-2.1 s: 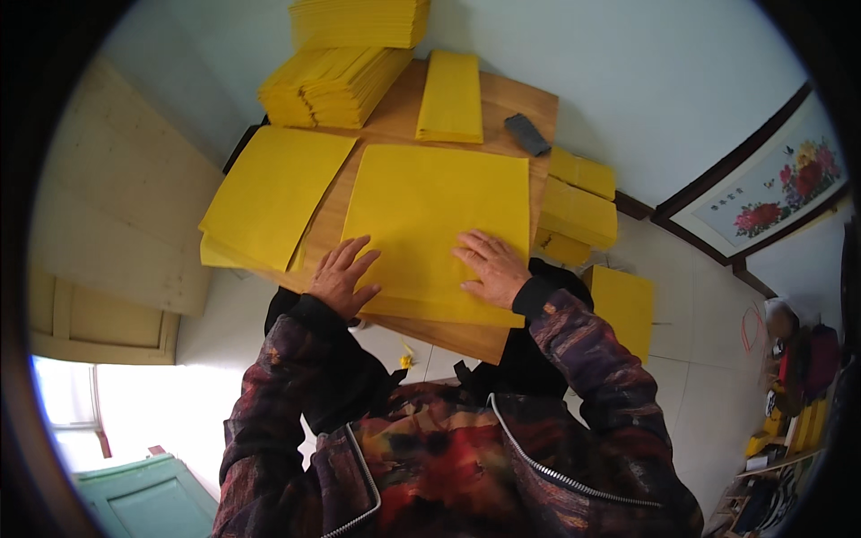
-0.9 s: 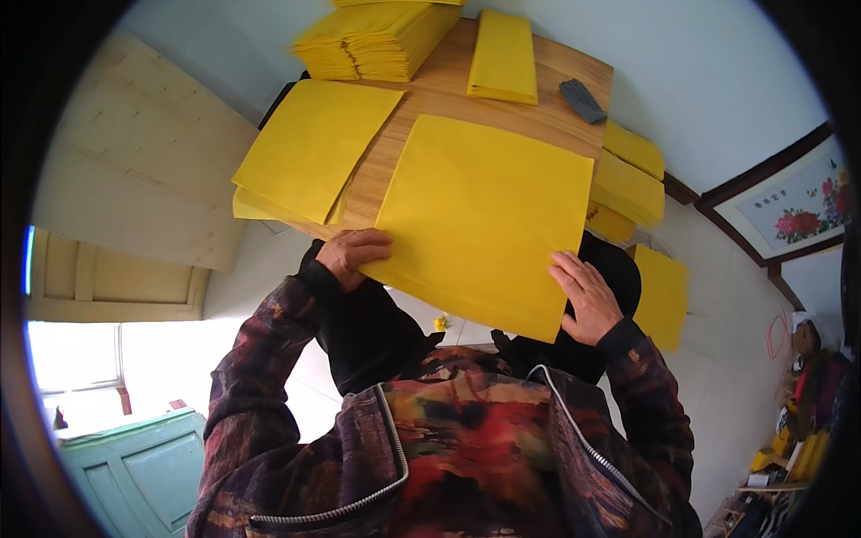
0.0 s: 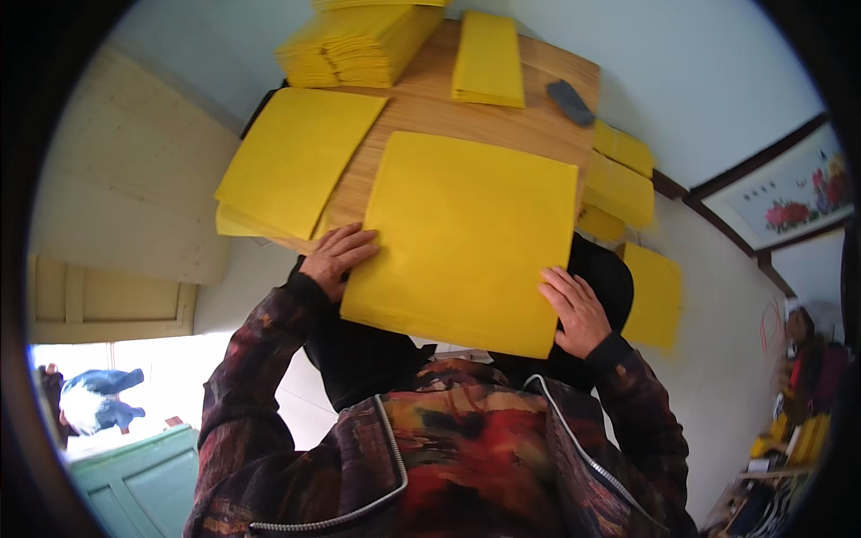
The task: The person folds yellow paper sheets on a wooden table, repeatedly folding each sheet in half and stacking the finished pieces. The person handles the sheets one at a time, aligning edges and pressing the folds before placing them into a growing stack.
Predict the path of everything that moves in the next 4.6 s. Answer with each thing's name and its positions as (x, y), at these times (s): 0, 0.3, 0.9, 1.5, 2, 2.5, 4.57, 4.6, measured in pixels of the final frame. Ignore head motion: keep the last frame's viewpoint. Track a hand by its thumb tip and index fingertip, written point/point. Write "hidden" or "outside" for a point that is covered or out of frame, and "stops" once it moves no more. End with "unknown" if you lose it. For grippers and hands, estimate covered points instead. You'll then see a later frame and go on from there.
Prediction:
yellow paper sheet: (467, 237) (469, 238) (475, 215) (473, 211) (473, 211) (469, 210) stops
left hand: (360, 273)/(375, 248) (357, 269)/(363, 258) (356, 239)/(350, 242) (362, 231)/(354, 237) (360, 234)/(355, 238) (359, 234)/(353, 237) (410, 225)/(415, 216) (441, 229)/(446, 213)
right hand: (553, 320)/(544, 287) (553, 315)/(546, 293) (561, 275)/(569, 282) (563, 275)/(578, 249) (561, 271)/(566, 263) (560, 265)/(563, 258) (535, 249)/(503, 226) (535, 249)/(503, 226)

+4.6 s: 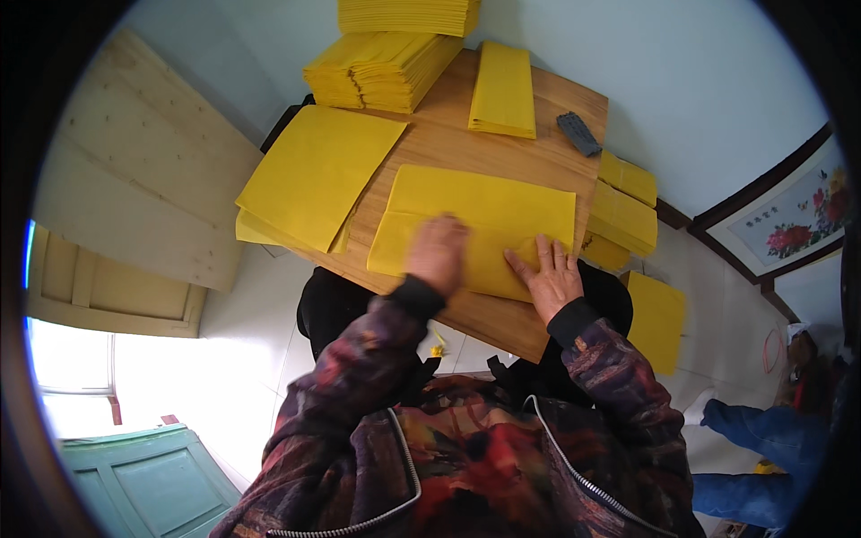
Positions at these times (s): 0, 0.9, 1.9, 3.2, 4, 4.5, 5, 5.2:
yellow paper sheet: (476, 230) (481, 231) (474, 232) (492, 236) (470, 246) (453, 249) (456, 262) (453, 262)
left hand: (453, 251)/(458, 236) (419, 261)/(398, 225) (459, 272)/(446, 231) (417, 221)/(418, 184) (399, 274)/(414, 267) (431, 320)/(432, 281) (391, 280)/(406, 272) (483, 322)/(497, 289)
right hand: (540, 273)/(512, 250) (418, 293)/(430, 249) (518, 287)/(546, 242) (537, 334)/(550, 309) (514, 346)/(524, 338) (529, 216)/(535, 192) (552, 289)/(560, 276) (544, 250)/(545, 229)

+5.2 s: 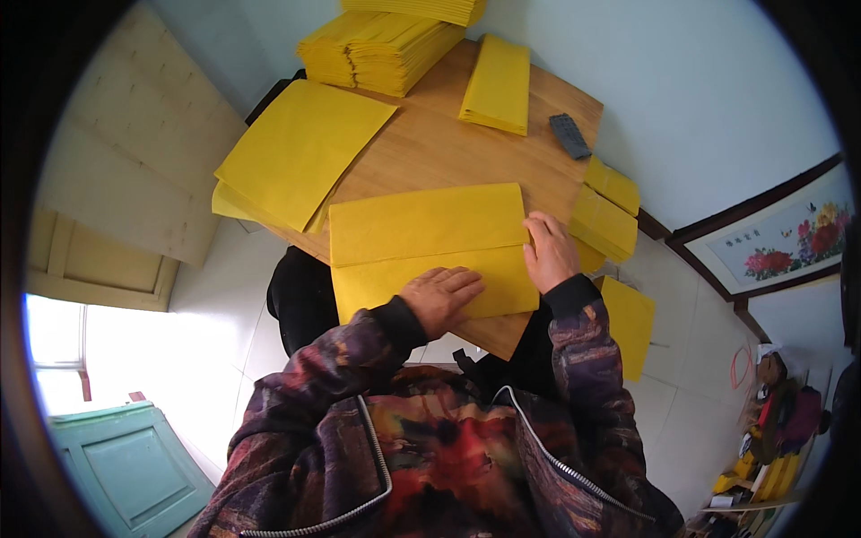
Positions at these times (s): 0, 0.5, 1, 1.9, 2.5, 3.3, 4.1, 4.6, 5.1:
left hand: (456, 315)/(473, 283) (432, 297)/(437, 273) (377, 271)/(380, 246) (393, 266)/(400, 230) (387, 252)/(400, 227) (389, 259)/(406, 232) (375, 257)/(396, 233) (423, 236)/(415, 201) (438, 231)/(428, 196)
right hand: (524, 248)/(527, 227) (434, 248)/(419, 212) (434, 254)/(426, 219) (510, 244)/(490, 215) (511, 233)/(507, 223) (512, 227)/(508, 220) (453, 219)/(459, 189) (459, 229)/(470, 189) (462, 229)/(469, 191)

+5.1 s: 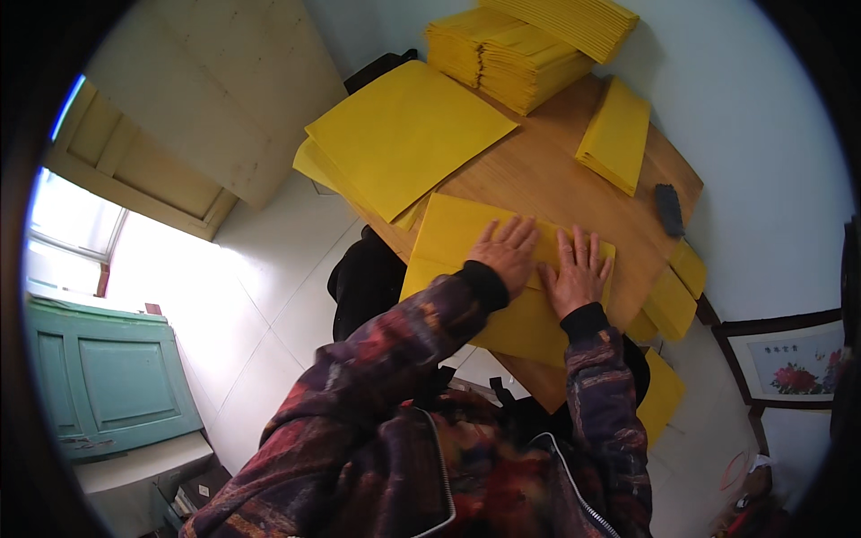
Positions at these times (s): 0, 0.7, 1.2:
left hand: (523, 263)/(523, 225) (474, 244)/(470, 205) (473, 243)/(470, 203)
right hand: (544, 268)/(563, 233) (507, 255)/(527, 229) (572, 285)/(606, 259)

